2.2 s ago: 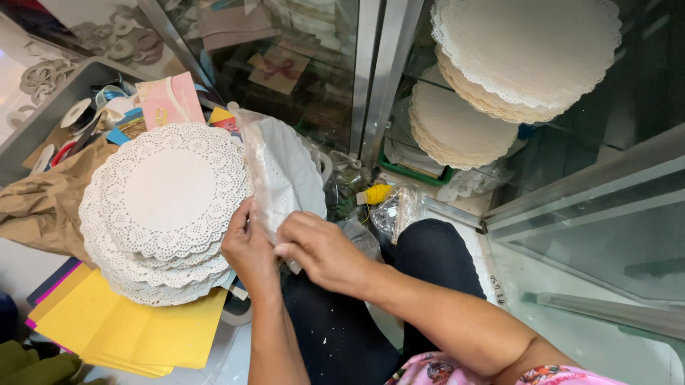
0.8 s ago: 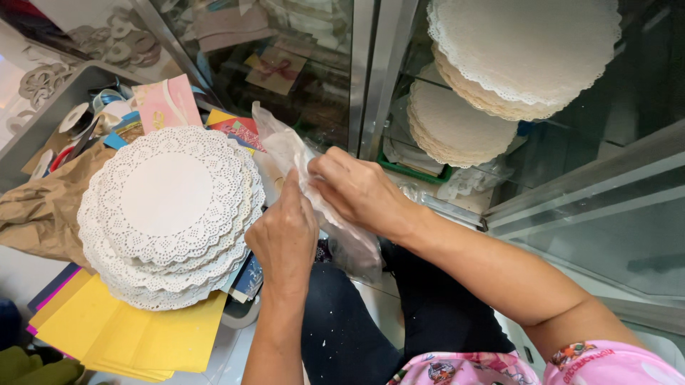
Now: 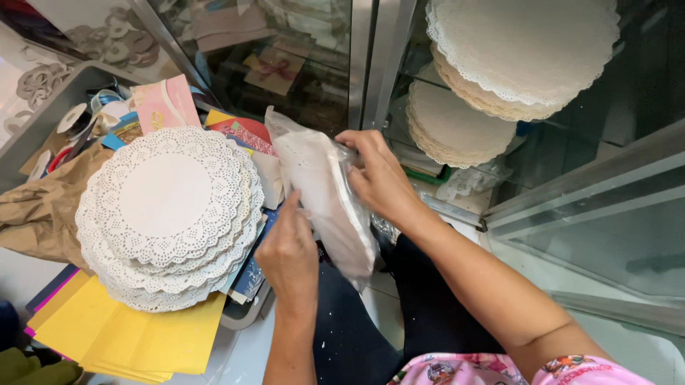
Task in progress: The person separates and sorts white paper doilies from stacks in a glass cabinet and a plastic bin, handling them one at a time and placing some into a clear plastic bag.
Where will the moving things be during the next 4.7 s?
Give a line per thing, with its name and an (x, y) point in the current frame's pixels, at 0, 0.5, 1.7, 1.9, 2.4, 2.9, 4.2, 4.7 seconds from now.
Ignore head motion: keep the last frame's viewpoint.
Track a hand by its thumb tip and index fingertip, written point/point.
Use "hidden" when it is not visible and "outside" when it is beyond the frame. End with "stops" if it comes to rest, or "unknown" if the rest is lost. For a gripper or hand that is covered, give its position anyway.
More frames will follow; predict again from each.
clear plastic bag: (323, 198) (338, 211) (306, 185) (315, 214) (272, 234) (256, 245) (312, 245) (309, 254)
stack of white paper doilies: (325, 201) (341, 216) (313, 193) (321, 220) (275, 246) (255, 245) (295, 254) (303, 249)
left hand: (288, 211)/(296, 194) (310, 208)/(313, 204) (319, 230)/(319, 210) (297, 208)/(280, 183) (268, 213)/(223, 193) (228, 252)/(197, 235) (233, 288)/(218, 267) (257, 270)/(230, 244)
right hand: (350, 169)/(337, 138) (314, 180)/(286, 128) (317, 147)/(310, 138) (286, 171)/(286, 159) (234, 193)/(236, 208) (220, 218)/(223, 223) (346, 127)/(342, 137) (248, 217)/(275, 185)

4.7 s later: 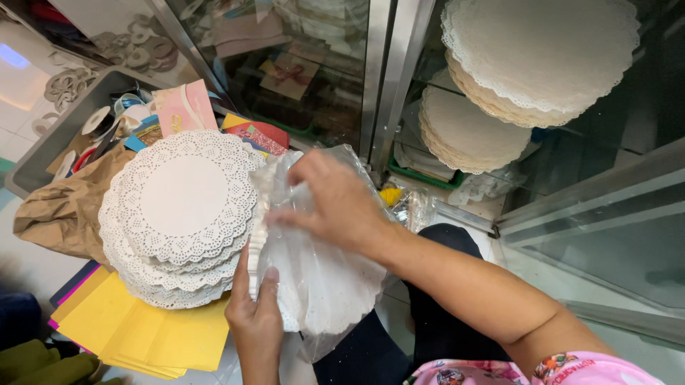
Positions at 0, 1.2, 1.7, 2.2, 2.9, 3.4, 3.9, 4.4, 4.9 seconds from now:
clear plastic bag: (321, 257) (321, 248) (305, 220) (310, 218) (311, 173) (311, 184) (287, 201) (299, 199) (315, 189)
stack of white paper doilies: (316, 251) (315, 244) (291, 228) (281, 220) (294, 179) (275, 189) (272, 203) (281, 206) (296, 197)
left hand: (270, 272)/(244, 245) (277, 263)/(259, 228) (244, 272)/(217, 252) (227, 261)/(215, 256) (256, 219)/(230, 203) (225, 232)/(204, 217) (221, 237)/(207, 236) (232, 243)/(221, 242) (249, 238)/(231, 221)
right hand: (263, 220)/(289, 189) (296, 168)/(284, 145) (288, 123)/(292, 140) (321, 137)/(299, 126) (310, 316)/(262, 255) (328, 246)/(332, 242) (389, 183)/(388, 184) (407, 157)/(403, 157) (390, 171)/(387, 191)

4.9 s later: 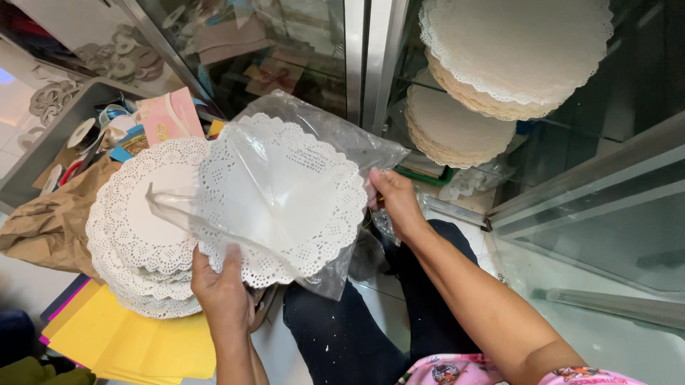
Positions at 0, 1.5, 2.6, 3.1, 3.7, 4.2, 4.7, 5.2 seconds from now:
clear plastic bag: (294, 192) (378, 213) (363, 215) stops
stack of white paper doilies: (278, 201) (106, 228) (158, 215) stops
left hand: (232, 245)/(213, 228) (88, 295)/(55, 286) (233, 252)/(208, 232) (238, 257)/(212, 236) (236, 259)/(211, 237) (232, 257)/(211, 238) (234, 259)/(215, 241) (224, 253)/(220, 243)
right hand: (372, 171)/(370, 191) (422, 207)/(419, 204) (332, 215)/(323, 203) (289, 228)/(277, 222) (254, 231)/(246, 236) (246, 225)/(242, 239) (249, 227)/(246, 240) (249, 220)/(245, 239)

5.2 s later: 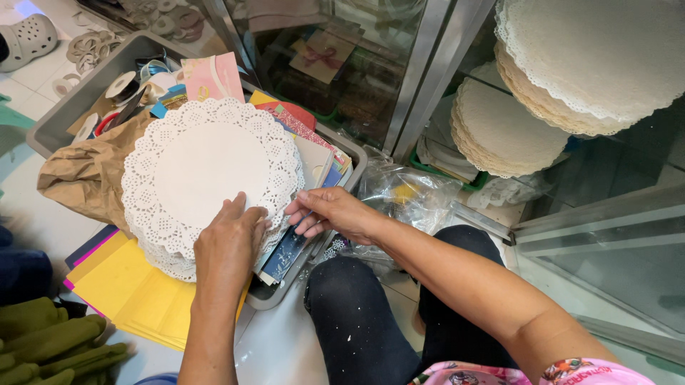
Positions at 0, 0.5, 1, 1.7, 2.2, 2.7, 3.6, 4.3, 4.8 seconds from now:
white lace paper doily: (211, 174) (220, 177) (230, 155) (240, 146) (496, 118) (672, 114) (572, 111) (566, 67) (601, 48)
left hand: (268, 221)/(264, 212) (292, 237)/(293, 231) (253, 231)/(233, 218) (304, 182)/(274, 180) (272, 203)/(237, 177) (545, 159)/(509, 151) (523, 122)/(504, 100) (534, 58)/(533, 32) (495, 116)/(497, 66)
right hand: (297, 192)/(287, 211) (285, 152)/(283, 152) (279, 132)/(268, 111) (293, 91)/(273, 41) (639, 78)/(609, 33) outside outside/(677, 86) (670, 52)/(677, 43) (584, 86)/(586, 59)

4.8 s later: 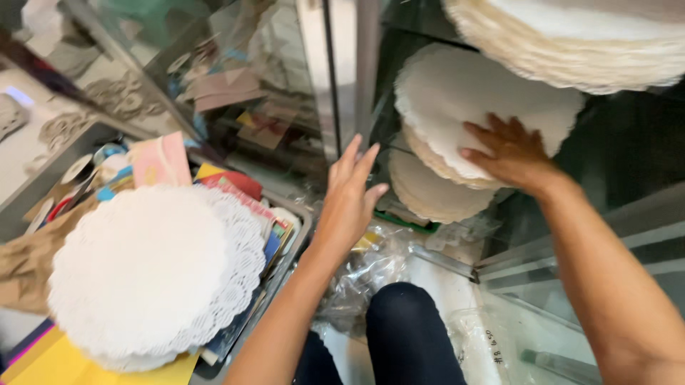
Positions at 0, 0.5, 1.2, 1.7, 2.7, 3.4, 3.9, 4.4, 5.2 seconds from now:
white lace paper doily: (144, 268) (144, 268) (151, 273) (201, 290) (424, 193) (477, 113) (466, 124) (479, 113) (486, 109)
left hand: (383, 188)/(374, 146) (249, 315)/(225, 278) (220, 335)/(241, 316) (186, 350)/(165, 339) (389, 246)/(374, 222) (431, 129)/(415, 94) (426, 127)/(424, 113) (419, 154)/(412, 130) (222, 301)/(204, 282)
right hand: (464, 151)/(468, 124) (292, 247)/(284, 241) (243, 252)/(251, 245) (270, 272)/(284, 258) (510, 188)/(503, 167) (558, 117)/(562, 106) (539, 124)/(546, 113) (478, 160)/(499, 117) (295, 262)/(288, 249)

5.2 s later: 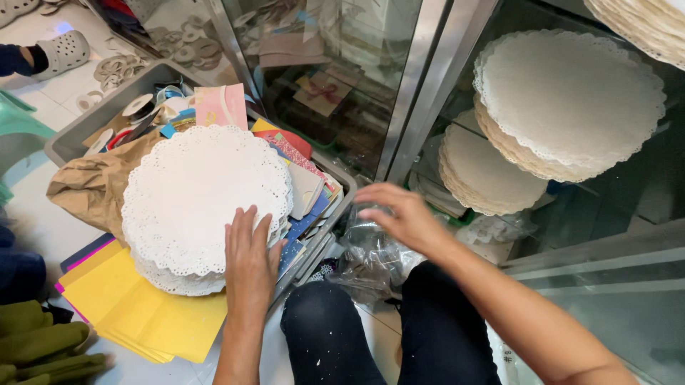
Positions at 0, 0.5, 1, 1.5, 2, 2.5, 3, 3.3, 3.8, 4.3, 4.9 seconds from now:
white lace paper doily: (207, 198) (207, 198) (207, 198) (203, 199) (199, 199) (194, 202) (202, 211) (213, 217) (286, 227) (455, 187) (580, 106)
left hand: (281, 240)/(268, 219) (276, 232)/(265, 221) (276, 236)/(265, 221) (271, 230)/(265, 223) (254, 222)/(253, 222) (249, 235)/(245, 226) (264, 290)/(276, 280) (181, 308)/(198, 303) (257, 292)/(235, 277) (412, 252)/(391, 218) (511, 118)/(487, 91)
right hand: (362, 213)/(355, 200) (290, 228)/(283, 224) (292, 225)/(282, 217) (288, 223)/(280, 213) (284, 221)/(277, 206) (280, 195)/(261, 207) (266, 207)/(263, 186) (282, 218)/(277, 189) (354, 225)/(352, 188) (539, 224)/(545, 181) (651, 136)/outside

